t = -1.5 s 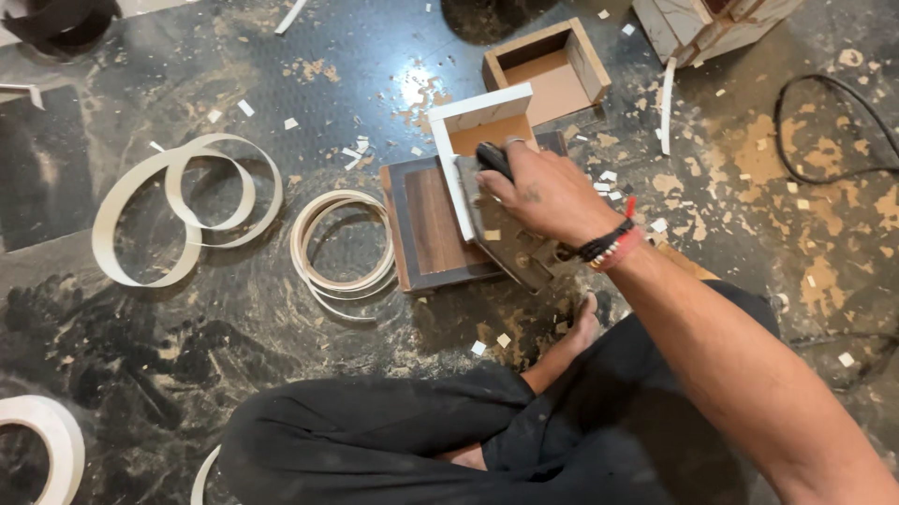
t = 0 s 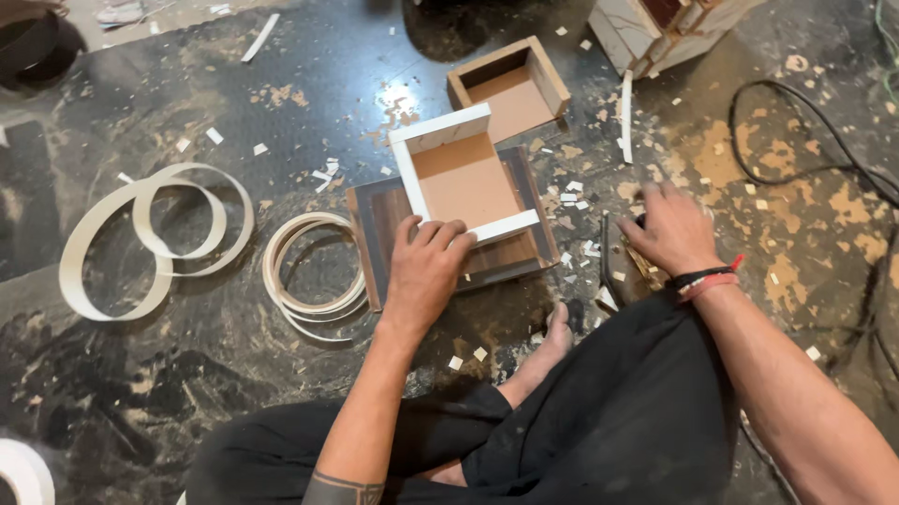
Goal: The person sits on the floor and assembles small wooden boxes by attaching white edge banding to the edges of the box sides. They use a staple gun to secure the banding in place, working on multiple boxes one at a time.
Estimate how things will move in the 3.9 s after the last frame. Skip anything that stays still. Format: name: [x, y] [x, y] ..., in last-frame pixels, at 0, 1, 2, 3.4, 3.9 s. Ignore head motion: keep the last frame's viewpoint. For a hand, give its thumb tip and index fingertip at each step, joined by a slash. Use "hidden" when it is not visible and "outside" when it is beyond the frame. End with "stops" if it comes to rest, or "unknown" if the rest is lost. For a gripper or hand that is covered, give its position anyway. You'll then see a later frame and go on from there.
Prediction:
left hand: [462, 251]/[468, 235] [511, 196]/[486, 169] [458, 266]/[456, 212] stops
right hand: [610, 218]/[628, 201] [510, 142]/[495, 171] [489, 179]/[487, 151] [533, 219]/[551, 212] [533, 219]/[544, 218]

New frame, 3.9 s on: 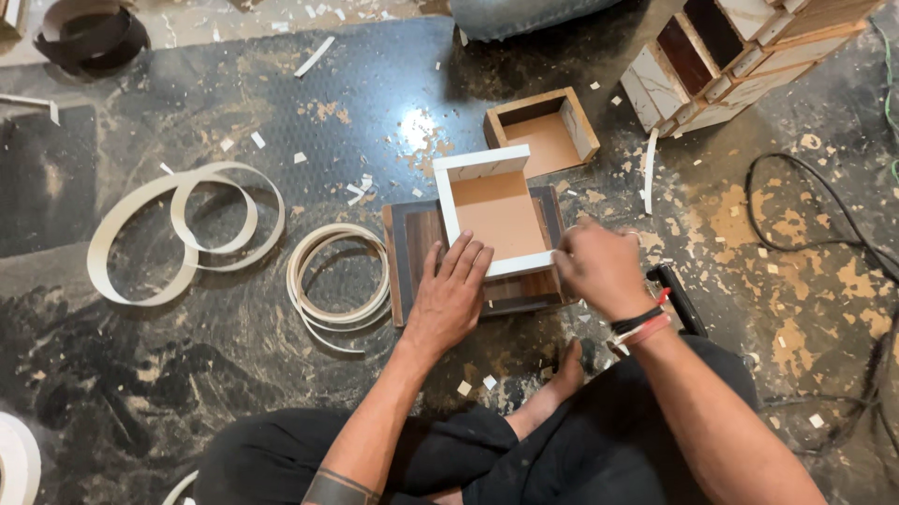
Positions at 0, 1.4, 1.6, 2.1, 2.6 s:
small piece of sandpaper: hidden [572, 249] [571, 259] [504, 214] [558, 222]
right hand: [558, 257]/[568, 257] [563, 253]/[554, 258] [561, 263]/[558, 260] [494, 223]/[506, 218] [546, 211]/[547, 210]

